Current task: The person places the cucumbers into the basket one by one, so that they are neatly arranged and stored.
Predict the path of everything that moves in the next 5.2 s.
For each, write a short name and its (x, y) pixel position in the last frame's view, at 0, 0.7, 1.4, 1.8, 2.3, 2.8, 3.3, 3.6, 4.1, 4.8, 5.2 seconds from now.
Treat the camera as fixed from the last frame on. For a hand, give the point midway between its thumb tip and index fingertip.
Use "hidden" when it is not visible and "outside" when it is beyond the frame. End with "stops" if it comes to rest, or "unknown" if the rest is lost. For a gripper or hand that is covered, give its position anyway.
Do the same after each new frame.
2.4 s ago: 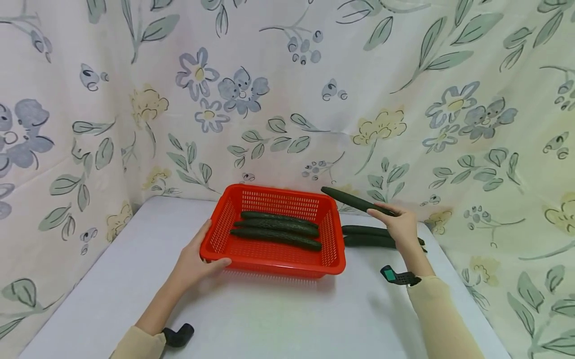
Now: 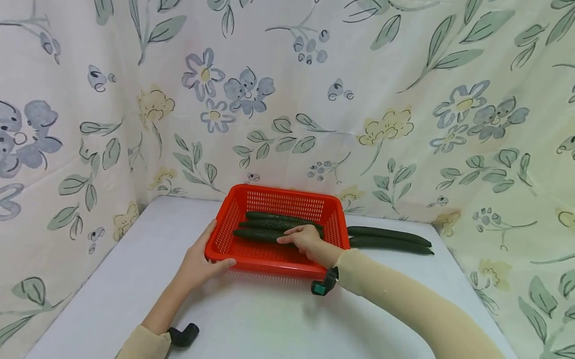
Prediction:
dark green cucumber: (389, 243) (389, 243) (389, 243) (389, 243) (389, 243) (391, 242) (390, 245) (391, 247) (393, 250) (391, 249) (393, 227)
right hand: (280, 238) (284, 235) (323, 203) (365, 212) (391, 229) (391, 239) (388, 246) (388, 249) (388, 251) (388, 248) (393, 227)

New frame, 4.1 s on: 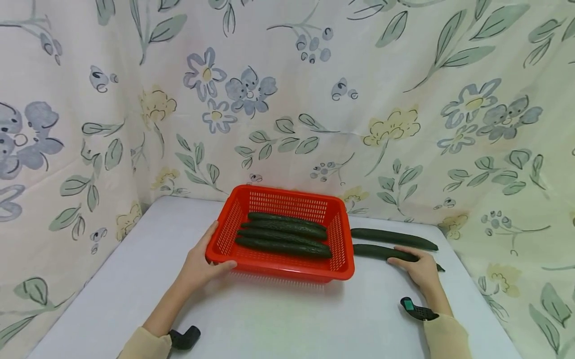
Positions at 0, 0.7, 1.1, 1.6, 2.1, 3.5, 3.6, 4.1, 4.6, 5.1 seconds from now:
dark green cucumber: (397, 255) (395, 253) (398, 231) (386, 216) (344, 203) (275, 236) (277, 239) (276, 257) stops
right hand: (393, 254) (393, 251) (398, 229) (386, 214) (349, 204) (276, 236) (276, 240) (277, 253) (289, 235) (327, 219)

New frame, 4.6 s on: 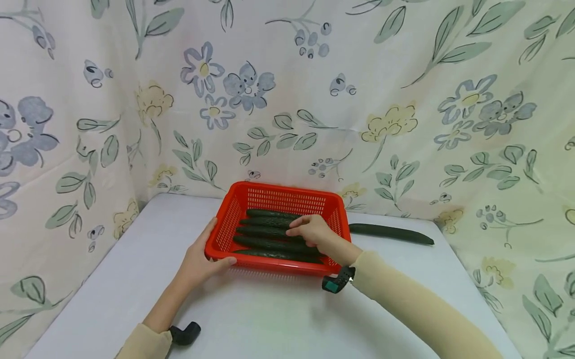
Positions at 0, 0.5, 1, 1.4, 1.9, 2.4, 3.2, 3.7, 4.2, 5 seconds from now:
dark green cucumber: (391, 232) (391, 232) (391, 232) (391, 232) (390, 232) (392, 234) (388, 219) (365, 190) (327, 172) (293, 192)
right hand: (288, 231) (326, 215) (370, 220) (382, 225) (381, 231) (382, 233) (385, 217) (365, 191) (328, 170) (283, 187)

